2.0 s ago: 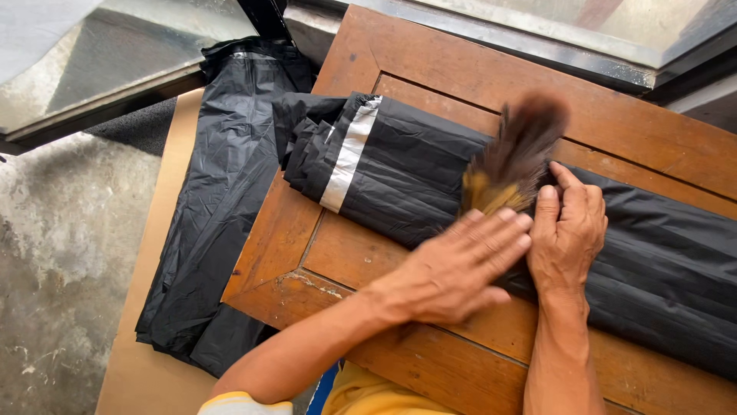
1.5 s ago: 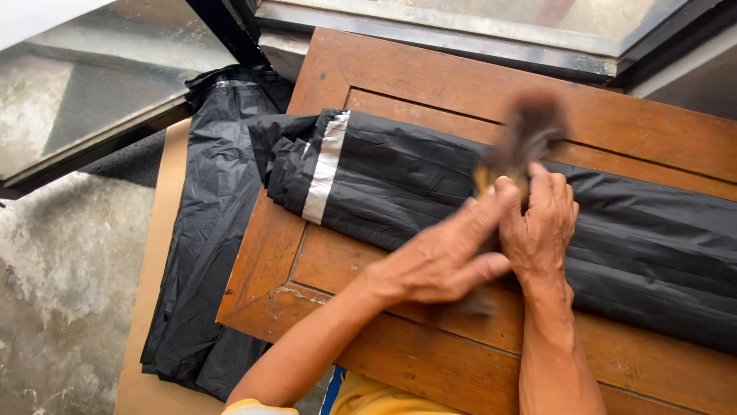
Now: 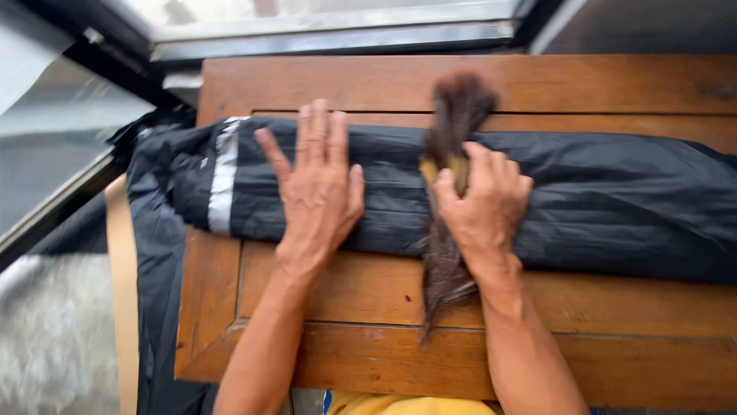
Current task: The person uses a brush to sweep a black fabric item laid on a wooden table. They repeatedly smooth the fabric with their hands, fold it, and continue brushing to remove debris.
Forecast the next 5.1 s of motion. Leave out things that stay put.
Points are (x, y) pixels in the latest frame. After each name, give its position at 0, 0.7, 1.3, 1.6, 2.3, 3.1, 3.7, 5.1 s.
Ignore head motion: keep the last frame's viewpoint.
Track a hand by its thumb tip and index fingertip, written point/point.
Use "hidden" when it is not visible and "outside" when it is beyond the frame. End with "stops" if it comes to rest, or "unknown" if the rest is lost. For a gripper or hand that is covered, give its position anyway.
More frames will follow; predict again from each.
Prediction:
folded black raincoat with reflective stripe: (507, 196) (424, 203) (424, 221) (430, 244) (448, 223) (471, 230) (450, 215) (452, 215)
brown feather duster: (449, 190) (729, 241) outside stops
left hand: (359, 169)/(340, 110) (404, 164)/(391, 132) (365, 215)/(359, 153) (340, 215)/(325, 191) (295, 258)/(310, 266) (593, 280)/(603, 179) (588, 269)/(604, 187) (569, 241)/(603, 189)
right hand: (446, 174)/(465, 147) (736, 225)/outside (652, 206)/(666, 148) (610, 238)/(597, 186) (636, 257)/(603, 262) (603, 272)/(626, 202) (601, 195)/(650, 151) (553, 233)/(575, 163)

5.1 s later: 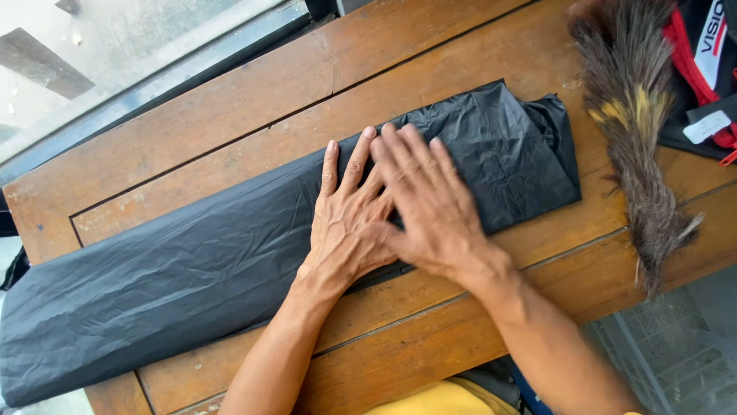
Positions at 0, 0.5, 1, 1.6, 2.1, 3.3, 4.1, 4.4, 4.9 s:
folded black raincoat with reflective stripe: (276, 248) (273, 231) (269, 233) (281, 234) (281, 226) (292, 222) (262, 232) (278, 222) (305, 216)
left hand: (414, 216)/(417, 155) (375, 264)/(338, 162) (373, 261)/(332, 159) (379, 261)/(340, 160) (343, 260)/(294, 162) (354, 253)/(302, 158) (258, 268)/(198, 193) (259, 271)/(201, 191) (249, 259)/(216, 191)
right hand: (367, 231)/(379, 140) (407, 165)/(452, 92) (381, 168)/(426, 91) (399, 169)/(443, 96) (289, 231)/(319, 137) (353, 190)/(408, 108) (203, 258)/(225, 171) (267, 206)/(297, 138) (227, 270)/(246, 193)

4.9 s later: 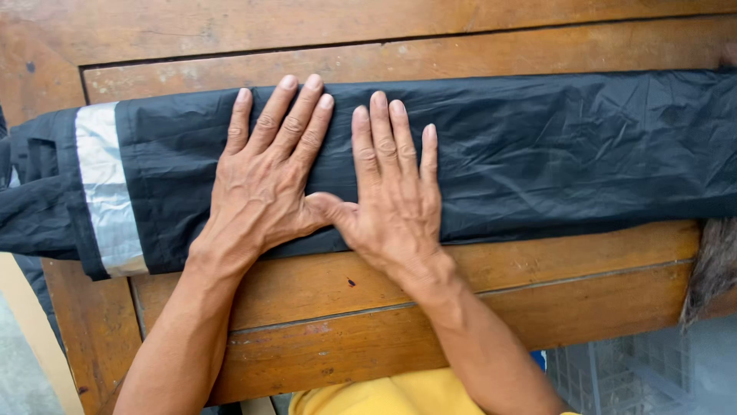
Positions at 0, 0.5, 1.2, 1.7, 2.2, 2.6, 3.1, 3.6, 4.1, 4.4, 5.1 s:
folded black raincoat with reflective stripe: (432, 164) (408, 172) (295, 192) (346, 182) (396, 179) (419, 173) (403, 172) (367, 187) (403, 167) (411, 165) (354, 176)
left hand: (351, 194)/(329, 99) (365, 214)/(325, 107) (251, 190)/(173, 93) (259, 204)/(175, 100) (331, 226)/(295, 159) (397, 225)/(377, 165) (475, 237)/(445, 166) (272, 193)/(195, 134) (264, 193)/(234, 132) (304, 212)/(245, 131) (458, 176)/(454, 108)
right hand: (310, 200)/(360, 114) (520, 142)/(591, 95) (77, 237)/(95, 130) (430, 111)/(505, 56) (334, 218)/(378, 140) (499, 197)/(572, 148) unknown

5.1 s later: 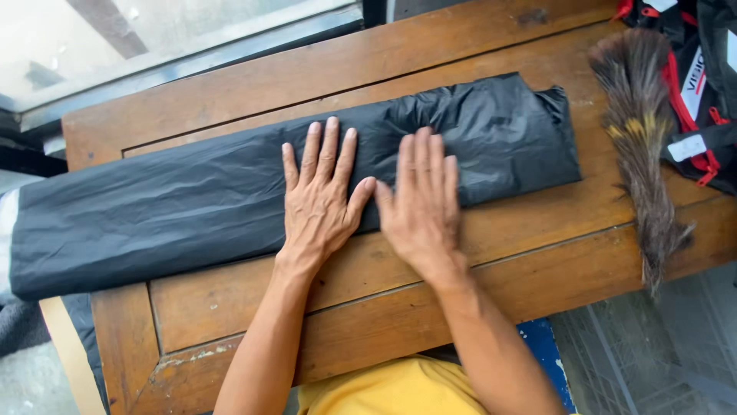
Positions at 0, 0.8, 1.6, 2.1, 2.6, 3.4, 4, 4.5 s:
folded black raincoat with reflective stripe: (294, 190) (306, 185) (308, 183) (298, 185) (291, 186) (303, 198) (312, 221) (311, 198)
left hand: (371, 180)/(355, 133) (398, 203)/(369, 139) (410, 213)/(384, 143) (326, 237)/(341, 220) (327, 233)/(335, 215) (207, 246)/(211, 222) (206, 218)/(207, 194) (324, 179)/(319, 131)
right hand: (382, 186)/(410, 138) (395, 143)/(436, 94) (453, 136)/(489, 87) (400, 242)/(381, 205) (391, 227)/(371, 207) (435, 196)/(412, 193) (394, 154)/(388, 139) (364, 180)/(365, 141)

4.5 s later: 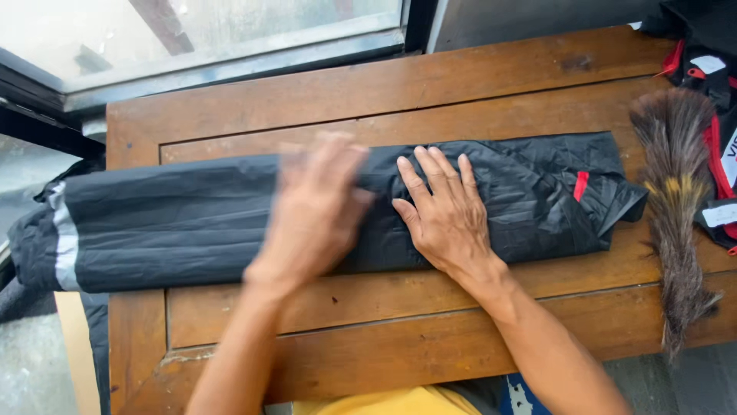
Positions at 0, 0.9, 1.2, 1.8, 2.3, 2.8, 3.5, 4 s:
folded black raincoat with reflective stripe: (340, 211) (360, 195) (353, 194) (344, 194) (352, 188) (345, 185) (349, 185) (344, 189)
brown feather duster: (675, 210) (683, 195) (640, 182) (551, 188) (534, 176) (483, 175) (569, 161) (567, 168)
left hand: (356, 194)/(358, 147) (490, 214)/(473, 153) (487, 203)/(471, 141) (482, 204)/(466, 149) (510, 195)/(491, 132) (416, 157)/(410, 120) (423, 156)/(410, 112) (429, 156)/(416, 113)
right hand: (395, 200)/(401, 161) (660, 267)/(708, 245) (604, 262)/(624, 229) (568, 249)/(567, 217) (560, 232)/(557, 199) (500, 241)/(496, 205) (571, 218)/(574, 188) (582, 229)/(582, 195)

